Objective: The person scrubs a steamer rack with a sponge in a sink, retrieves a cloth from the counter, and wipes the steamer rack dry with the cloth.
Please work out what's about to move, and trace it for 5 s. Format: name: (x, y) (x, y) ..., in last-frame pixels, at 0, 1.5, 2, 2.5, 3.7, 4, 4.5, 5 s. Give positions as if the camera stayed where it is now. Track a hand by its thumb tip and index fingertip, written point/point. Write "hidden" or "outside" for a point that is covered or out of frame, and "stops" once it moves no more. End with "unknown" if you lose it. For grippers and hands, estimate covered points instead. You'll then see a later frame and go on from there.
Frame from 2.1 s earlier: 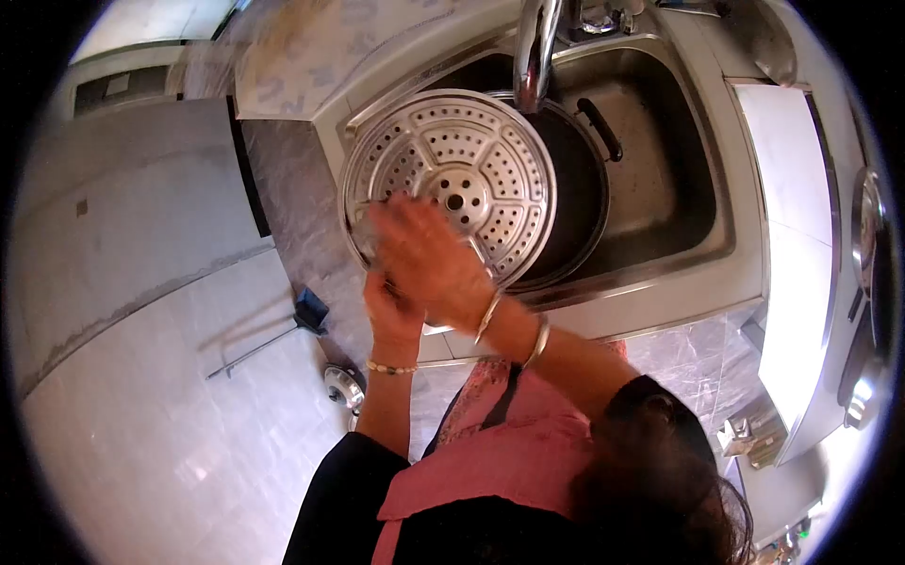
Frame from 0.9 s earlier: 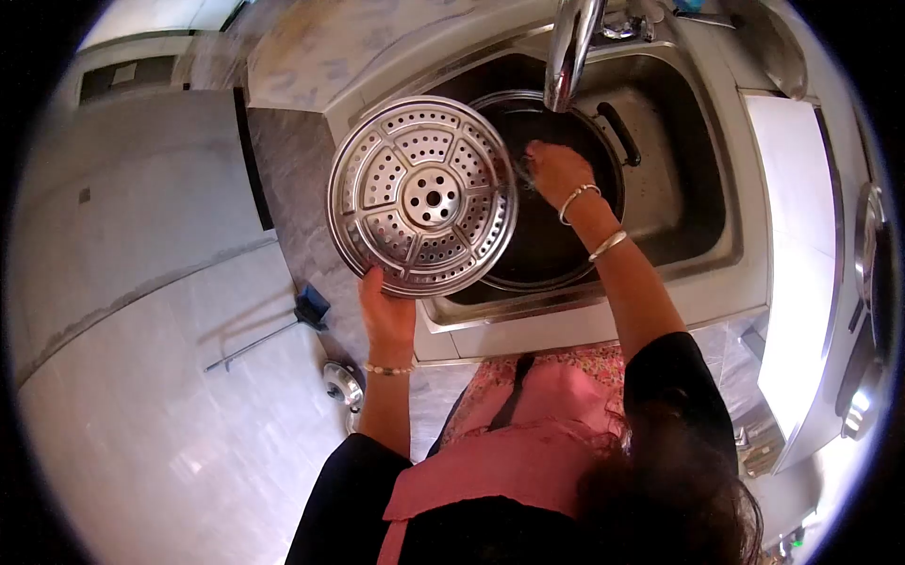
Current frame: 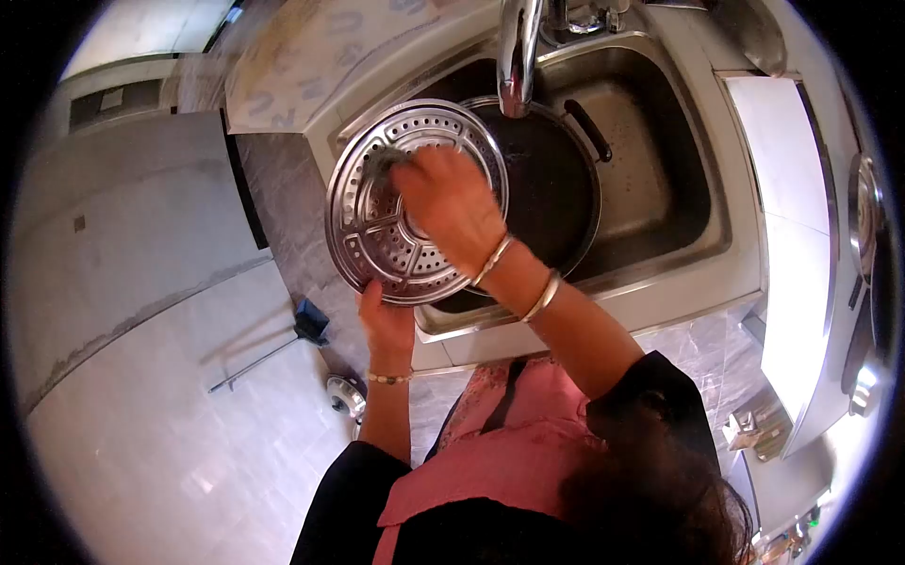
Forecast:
round perforated steel steamer rack: (419, 203) (442, 236) (430, 214) (437, 211) (411, 215) (404, 208) (407, 209) (391, 221)
small gray scouring sponge: (383, 165) (492, 150) (421, 170) (397, 184) (452, 160) (450, 148) (457, 138) (498, 142)
left hand: (375, 281)/(371, 249) (353, 277)/(358, 244) (372, 259)/(363, 209) (378, 270)/(367, 219) (348, 271)/(330, 235) (350, 280)/(332, 240) (354, 286)/(333, 244) (336, 290)/(309, 255)
right hand: (417, 196)/(407, 177) (479, 155)/(483, 130) (428, 199)/(420, 183) (415, 196)/(409, 181) (463, 182)/(457, 158) (451, 177)/(445, 152) (459, 165)/(453, 138) (509, 168)/(501, 150)

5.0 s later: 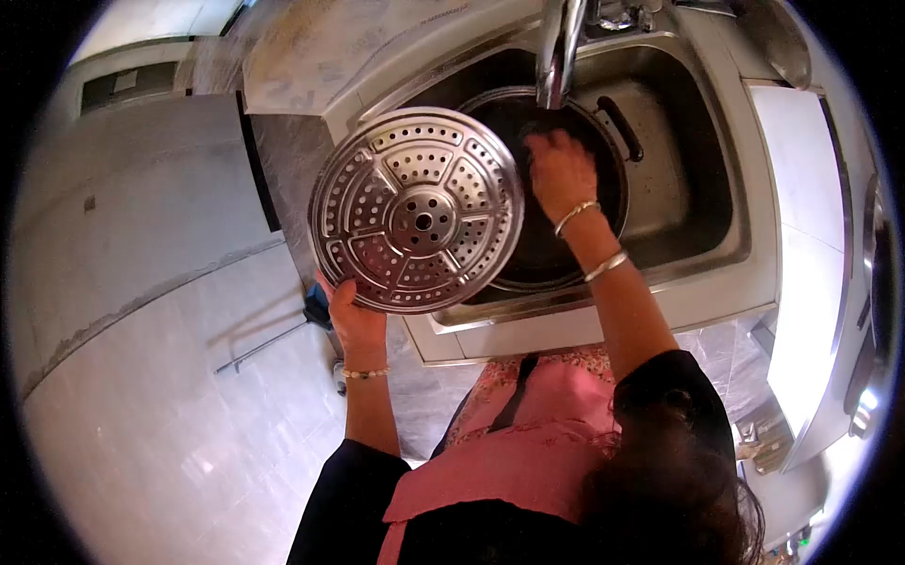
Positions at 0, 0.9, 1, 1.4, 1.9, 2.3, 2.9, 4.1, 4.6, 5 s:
round perforated steel steamer rack: (419, 213) (444, 196) (445, 201) (441, 192) (424, 165) (425, 184) (454, 189) (438, 204) (438, 206) (476, 194)
small gray scouring sponge: (532, 137) (349, 202) (387, 118) (510, 162) (450, 230) (543, 151) hidden hidden hidden (433, 209)
left hand: (358, 283)/(330, 245) (361, 263)/(359, 232) (362, 266)/(366, 233) (369, 257)/(375, 228) (341, 239)/(360, 209) (343, 245)/(359, 219) (366, 249)/(378, 221) (378, 253)/(371, 225) (386, 257)/(376, 230) (423, 248)/(412, 217)
right hand: (541, 165)/(534, 145) (387, 230)/(358, 200) (426, 168)/(400, 130) (520, 184)/(516, 142) (429, 274)/(404, 246) (553, 145)/(541, 133) (559, 159)/(553, 146) (533, 216)/(531, 197) (557, 208)/(559, 198) (430, 269)/(410, 241)

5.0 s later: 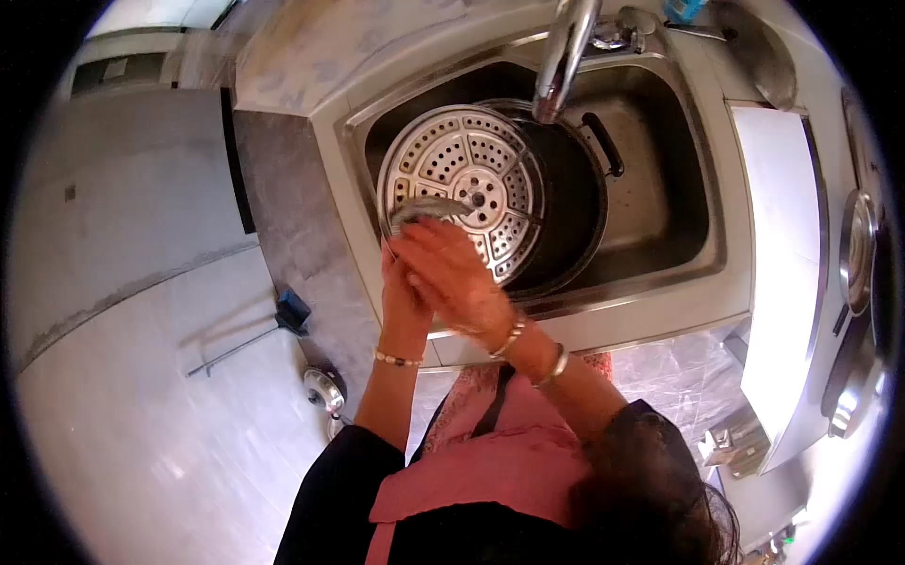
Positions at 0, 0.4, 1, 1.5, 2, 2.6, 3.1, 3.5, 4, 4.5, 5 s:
round perforated steel steamer rack: (465, 199) (454, 201) (428, 204) (431, 195) (466, 198) (505, 262) (474, 222) (446, 213) (428, 228) (309, 193) (368, 155)
small gray scouring sponge: (428, 210) (510, 151) (527, 151) (472, 238) (453, 113) (488, 166) (511, 206) (527, 236) hidden hidden hidden
left hand: (411, 251)/(401, 220) (410, 265)/(402, 231) (368, 266)/(375, 239) (358, 251)/(382, 227) (386, 254)/(403, 229) (435, 325)/(438, 327) (367, 281)/(356, 249) (351, 269)/(347, 241) (324, 280)/(330, 266) (274, 293)/(249, 278) (382, 220)/(397, 195)
right hand: (422, 269)/(406, 241) (492, 186)/(503, 150) (532, 177)/(526, 151) (484, 251)/(474, 224) (464, 148)/(455, 111) (590, 196)/(543, 198) (578, 238)/(570, 213) (537, 244)/(539, 222) (541, 278)/(545, 253) (632, 449)/(622, 440) (543, 414)/(542, 397)

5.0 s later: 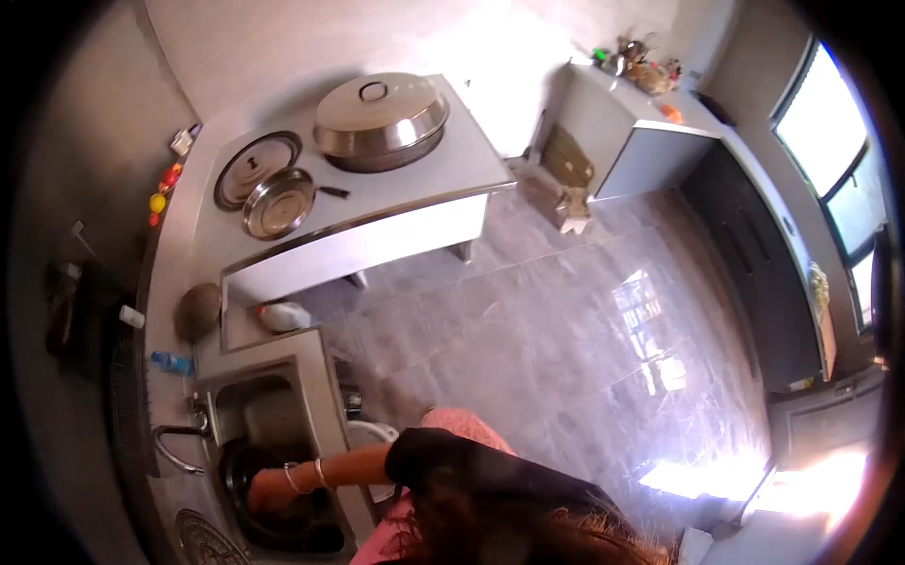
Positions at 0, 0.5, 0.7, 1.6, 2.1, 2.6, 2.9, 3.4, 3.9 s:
round perforated steel steamer rack: (209, 541) hidden hidden (203, 470) (214, 488) (223, 482) (203, 465) (187, 483) hidden
left hand: (248, 555)/(230, 541) (231, 504)/(225, 491) (240, 522)/(234, 513) (248, 500)/(239, 497) (268, 508)/(259, 508) (281, 505)/(272, 501) (256, 485)/(247, 484) (207, 506)/(198, 500) unknown
right hand: (263, 514)/(251, 512) (316, 495)/(306, 493) (404, 428)/(386, 423) (393, 141)/(385, 148) (372, 84)/(371, 79) (364, 77)/(366, 76) (379, 92)/(372, 90) (448, 244)/(443, 246) unknown

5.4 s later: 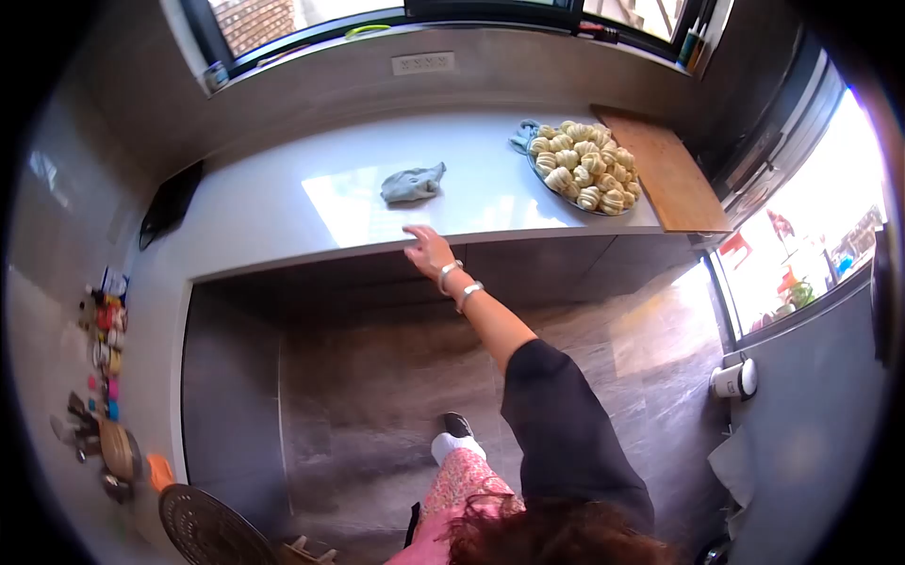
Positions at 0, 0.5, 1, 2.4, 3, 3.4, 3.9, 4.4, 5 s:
gray-green cloth: (413, 184) (369, 281) (314, 444) hidden hidden hidden hidden hidden hidden

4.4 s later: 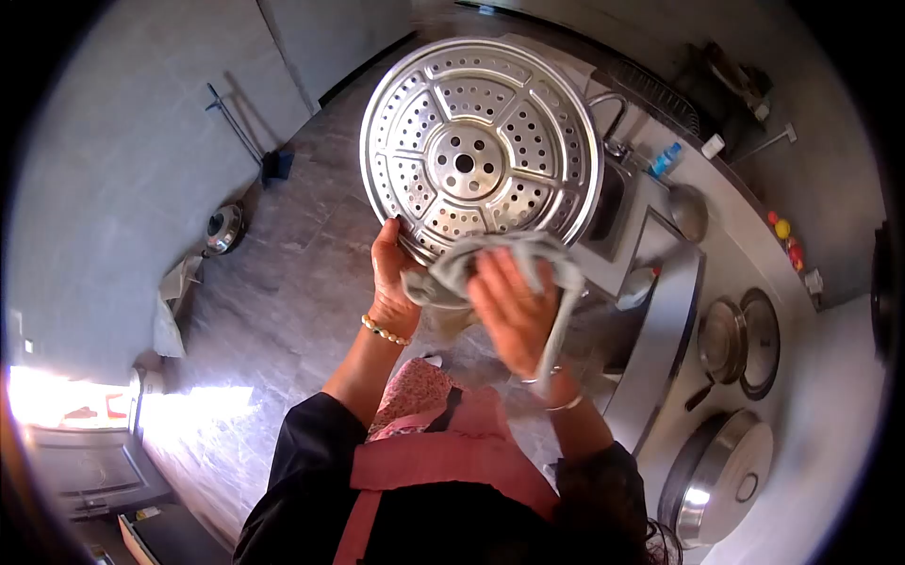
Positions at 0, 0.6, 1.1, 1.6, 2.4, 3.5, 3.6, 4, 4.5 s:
round perforated steel steamer rack: (475, 155) (491, 76) (531, 66) (540, 66) (538, 66) (561, 71) stops
gray-green cloth: (495, 271) (560, 78) (528, 50) (525, 47) (521, 52) (535, 28) (529, 38) stops
left hand: (394, 217)/(425, 199) (426, 105)/(444, 96) (470, 78)/(476, 63) (481, 79)/(489, 60) (479, 81)/(487, 62) (509, 78)/(521, 69) stops
right hand: (489, 295)/(484, 278) (542, 77)/(573, 69) (538, 58)/(526, 34) (530, 45)/(508, 20) (521, 49)/(503, 24) (539, 48)/(541, 23) (529, 65)/(522, 38) (540, 54)/(533, 34) (532, 57)/(526, 35)

